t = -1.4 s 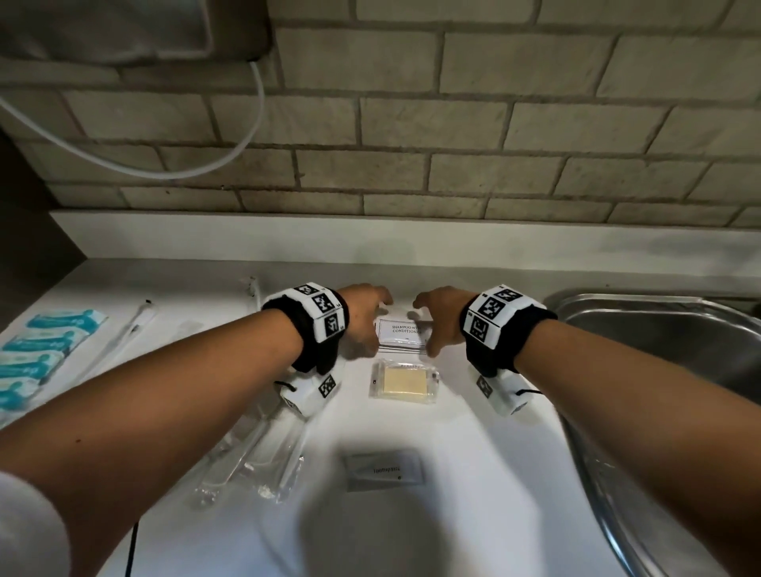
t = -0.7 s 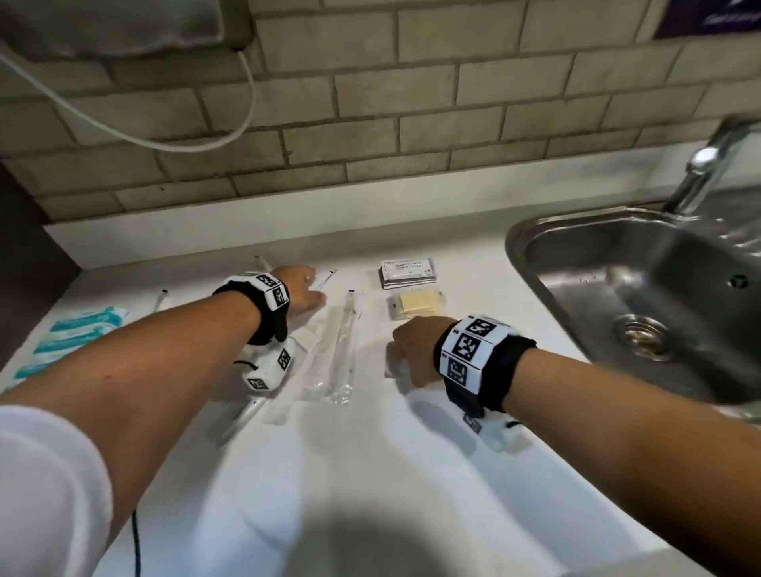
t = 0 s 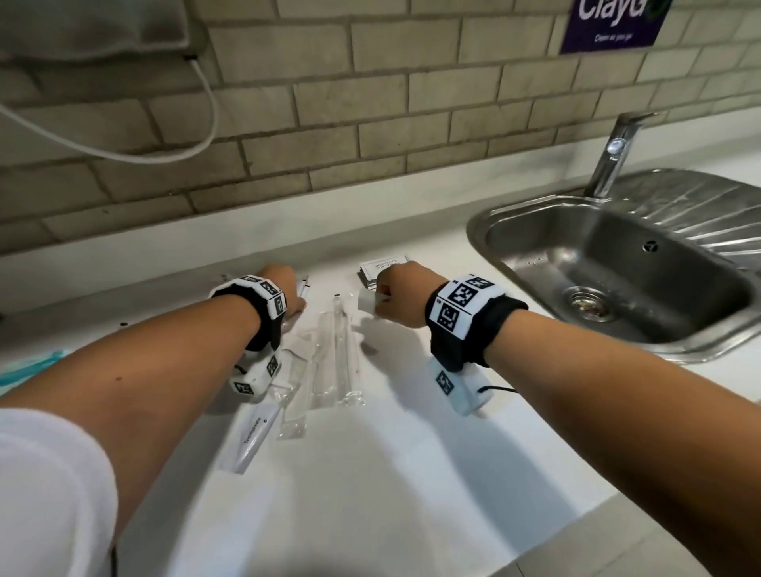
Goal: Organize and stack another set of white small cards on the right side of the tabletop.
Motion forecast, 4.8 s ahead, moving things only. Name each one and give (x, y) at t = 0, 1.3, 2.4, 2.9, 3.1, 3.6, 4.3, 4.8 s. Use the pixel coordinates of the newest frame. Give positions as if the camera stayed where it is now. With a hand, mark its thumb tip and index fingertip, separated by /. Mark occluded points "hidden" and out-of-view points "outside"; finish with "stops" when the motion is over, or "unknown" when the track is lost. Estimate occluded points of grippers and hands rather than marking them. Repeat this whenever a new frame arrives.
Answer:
stack of small white sachets: (367, 302) (291, 279) (180, 352) (80, 348) (44, 350) (53, 316) (87, 330) (129, 318)
small white sachet: (251, 437) (251, 437) (251, 437) (238, 454) (232, 455) (158, 331) (174, 341) (118, 243)
left hand: (304, 302)/(282, 306) (278, 285)/(264, 264) (151, 318)/(177, 324) (43, 352)/(50, 331) (2, 349)/(5, 327) (1, 311)/(8, 291) (42, 323)/(44, 307) (94, 309)/(88, 295)
right hand: (381, 303)/(392, 305) (306, 292)/(314, 269) (206, 359)/(171, 330) (242, 431)/(220, 432) (240, 428)/(228, 443) (145, 355)/(165, 334) (192, 377)/(168, 345) (93, 283)/(86, 273)

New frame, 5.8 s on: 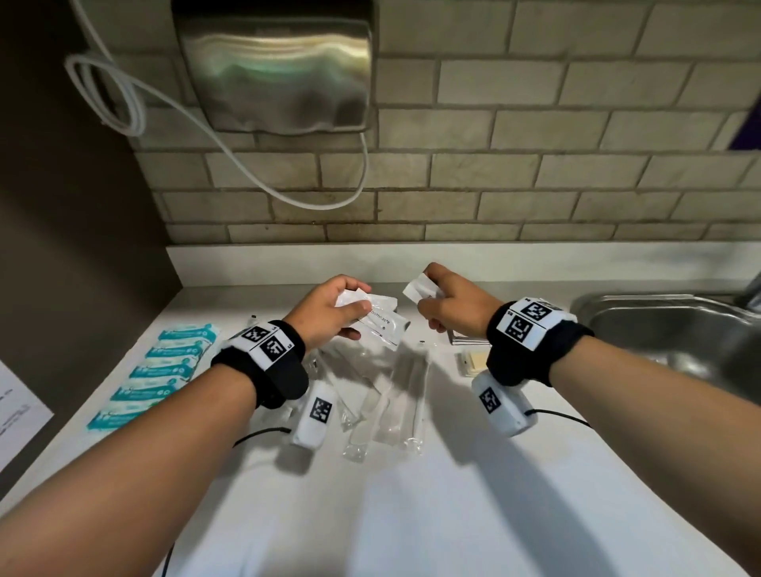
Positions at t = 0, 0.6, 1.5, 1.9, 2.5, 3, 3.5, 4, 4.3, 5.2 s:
stack of small white sachets: (376, 316) (431, 320) (495, 421) (498, 425) (494, 433) (493, 430) (511, 417) (512, 410) stops
left hand: (368, 302)/(371, 291) (410, 302)/(422, 288) (472, 424)/(476, 414) (473, 427)/(475, 412) (474, 419)/(470, 412) (469, 418)/(467, 417) (486, 404)/(482, 390) (482, 392)/(481, 401) (496, 418)/(478, 401) (493, 418)/(478, 407)
right hand: (424, 304)/(423, 293) (446, 317)/(442, 303) (497, 425)/(491, 413) (501, 438)/(497, 421) (516, 438)/(507, 424) (513, 422)/(504, 419) (530, 417)/(526, 406) (522, 394)/(519, 400) (525, 419)/(519, 407) (527, 422)/(527, 411)

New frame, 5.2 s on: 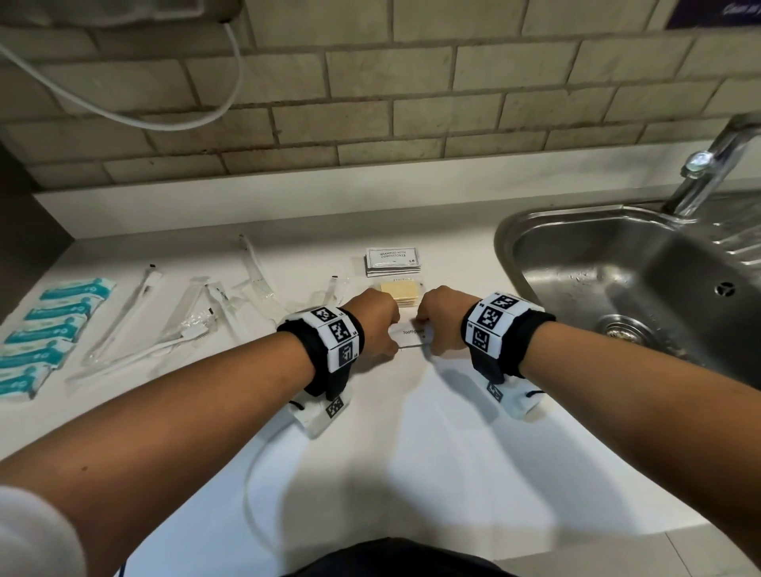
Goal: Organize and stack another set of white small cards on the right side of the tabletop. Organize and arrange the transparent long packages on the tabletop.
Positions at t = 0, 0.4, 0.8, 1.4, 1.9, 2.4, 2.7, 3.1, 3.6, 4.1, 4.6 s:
wrapped white toothbrush: (256, 268) (256, 268) (256, 268) (236, 244) (228, 239) (237, 304) (230, 282) (155, 233) (142, 274) (168, 302) (319, 279)
wrapped white toothbrush: (226, 310) (226, 310) (226, 310) (226, 310) (226, 310) (222, 345) (209, 278) (119, 231) (102, 276) (136, 311) hidden
wrapped white toothbrush: (143, 352) (143, 352) (143, 352) (143, 352) (143, 352) (143, 352) (143, 352) (143, 352) (143, 352) (204, 314) hidden
comb in clear wrapper: (281, 331) (281, 331) (281, 331) (262, 338) (251, 343) (246, 290) (251, 311) (238, 320) (206, 320) (222, 259) (303, 195)
comb in clear wrapper: (262, 300) (262, 300) (262, 300) (262, 300) (262, 300) (262, 300) (262, 300) (244, 320) (223, 323) (264, 265) (339, 205)
left hand: (395, 347)/(381, 338) (396, 347)/(389, 329) (295, 287)/(298, 277) (272, 264)/(267, 260) (232, 257)/(234, 253) (241, 319)/(213, 300) (229, 305)/(200, 281) (153, 252)/(164, 258) (146, 303)/(141, 296) (149, 329)/(137, 327) (320, 305)/(309, 292)
right hand: (428, 347)/(430, 337) (430, 349)/(430, 334) (349, 313)/(348, 280) (265, 338)/(285, 315) (268, 341)/(285, 318) (293, 321)/(301, 324) (271, 354)/(295, 337) (261, 345)/(279, 333) (252, 353)/(270, 341) (262, 292)/(269, 297) (324, 233)/(334, 239)

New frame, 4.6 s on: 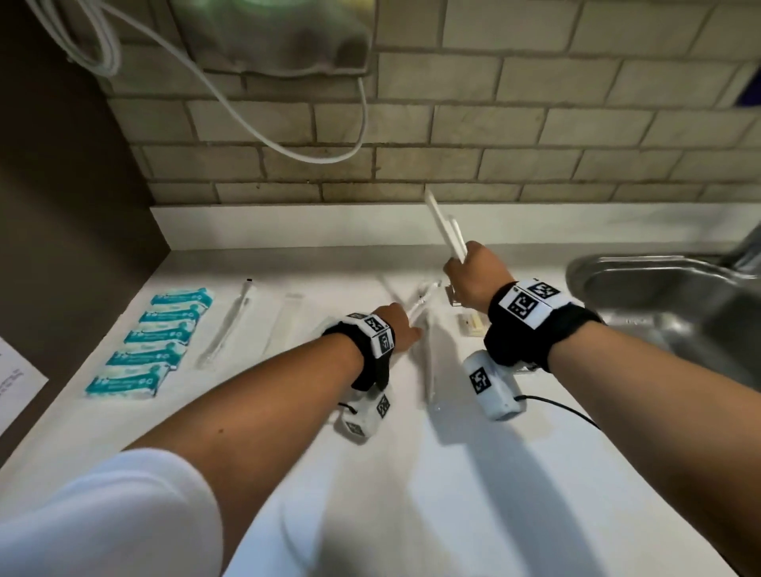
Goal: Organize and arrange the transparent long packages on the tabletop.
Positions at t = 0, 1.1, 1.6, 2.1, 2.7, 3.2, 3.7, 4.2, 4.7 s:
wrapped white toothbrush: (419, 305) (308, 268) (229, 260) (232, 272) (281, 289) (285, 295) (285, 303) (285, 311) (285, 311)
wrapped white toothbrush: hidden (325, 283) (228, 275) (226, 288) (278, 294) (288, 296) (293, 302) (298, 308) (298, 308)
wrapped white toothbrush: hidden (320, 303) (248, 296) (255, 307) hidden hidden hidden hidden hidden
comb in clear wrapper: (446, 228) (384, 329) (402, 324) (418, 318) stops
comb in clear wrapper: (458, 239) (390, 322) hidden hidden hidden hidden hidden hidden hidden
comb in clear wrapper: (284, 324) (284, 324) (284, 324) (284, 324) hidden hidden (376, 307) (360, 347) (360, 333)
comb in clear wrapper: hidden hidden (285, 353) (312, 336) (340, 317) (335, 294) (408, 315) (391, 351) (398, 367)
left hand: (421, 329)/(405, 316) (328, 312)/(306, 301) (250, 304)/(233, 291) (252, 315)/(235, 300) (311, 315)/(283, 308) (300, 305)/(272, 309) (370, 266)/(347, 246) (360, 329)/(348, 311) (390, 353)/(385, 334)
right hand: (446, 263)/(452, 269) (384, 342)/(404, 337) (316, 335)/(351, 315) (287, 339)/(313, 317) (344, 335)/(361, 330) (334, 309)/(355, 298) (398, 280)/(412, 276) (409, 303)/(417, 299) (406, 350)/(403, 335)

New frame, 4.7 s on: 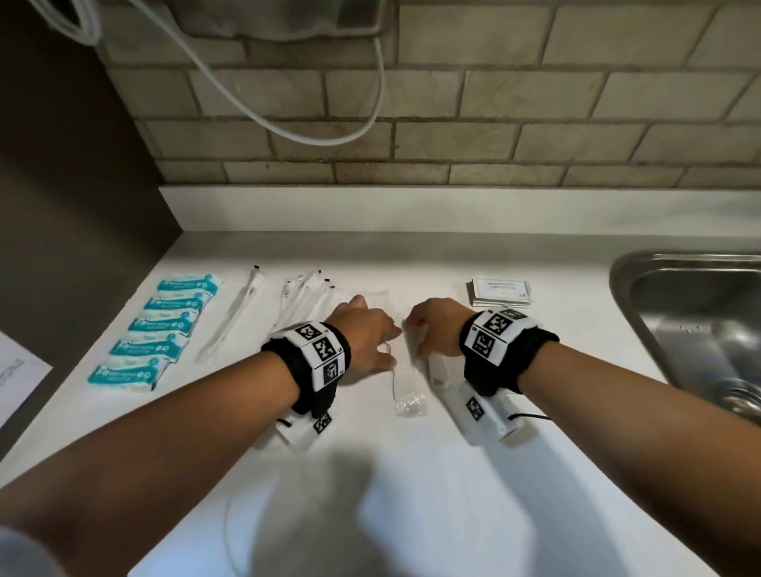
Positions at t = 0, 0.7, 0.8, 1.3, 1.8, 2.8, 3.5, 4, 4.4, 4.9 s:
comb in clear wrapper: (366, 334) (364, 312) (364, 312) (363, 312) hidden hidden (372, 331) stops
comb in clear wrapper: (407, 371) (404, 355) (406, 354) (412, 322) (418, 318) (423, 326) (397, 320) (398, 320) (401, 318) (397, 313)
left hand: (397, 358)/(395, 335) (410, 391)/(391, 370) (408, 391)/(384, 366) (438, 396)/(404, 374) (428, 381)/(406, 363) (425, 348)/(417, 310) (378, 374)/(365, 353) (377, 369)/(360, 353) (377, 369)/(361, 354) (369, 359)/(363, 333)
right hand: (415, 358)/(413, 338) (416, 385)/(410, 357) (420, 384)/(417, 366) (431, 391)/(440, 394) (444, 370)/(448, 364) (435, 356)/(428, 335) (398, 374)/(400, 354) (398, 375)/(399, 352) (406, 375)/(407, 351) (398, 364)/(396, 341)

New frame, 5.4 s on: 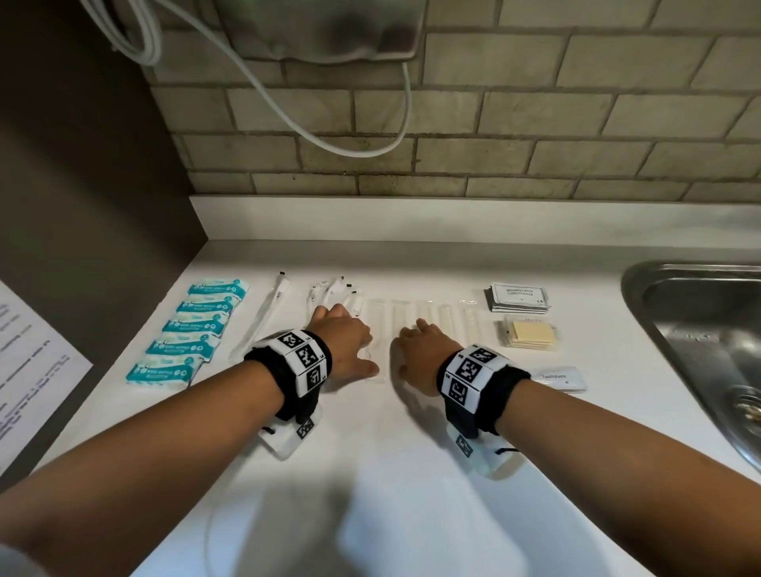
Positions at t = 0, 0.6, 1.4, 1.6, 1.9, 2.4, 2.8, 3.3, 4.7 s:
wrapped white toothbrush: (262, 315) (262, 315) (262, 315) (262, 315) (263, 305) (249, 329) (247, 292) stops
wrapped white toothbrush: (317, 299) (317, 299) (317, 299) (317, 299) (317, 299) (317, 299) (301, 304) (290, 298) (279, 303)
wrapped white toothbrush: (332, 294) (332, 294) (332, 294) (332, 294) (319, 297) (308, 310) (313, 283) (315, 293) (323, 319)
wrapped white toothbrush: (346, 297) (346, 297) (346, 297) (346, 297) (323, 288) (305, 312) (310, 300) (316, 314) (328, 306)
comb in clear wrapper: (377, 330) (379, 322) (376, 311) stops
left hand: (382, 370)/(359, 358) (387, 366)/(376, 346) (307, 303)/(304, 289) (259, 301)/(254, 291) (266, 327)/(253, 320) (268, 331)/(251, 330) (305, 310)/(281, 331) (287, 329)/(288, 336) (291, 354)/(297, 328)
right hand: (404, 366)/(400, 347) (410, 365)/(404, 353) (356, 358)/(358, 332) (302, 327)/(328, 318) (292, 327)/(329, 306) (317, 318)/(324, 303) (317, 306)/(325, 286) (325, 314)/(331, 298) (319, 349)/(327, 327)

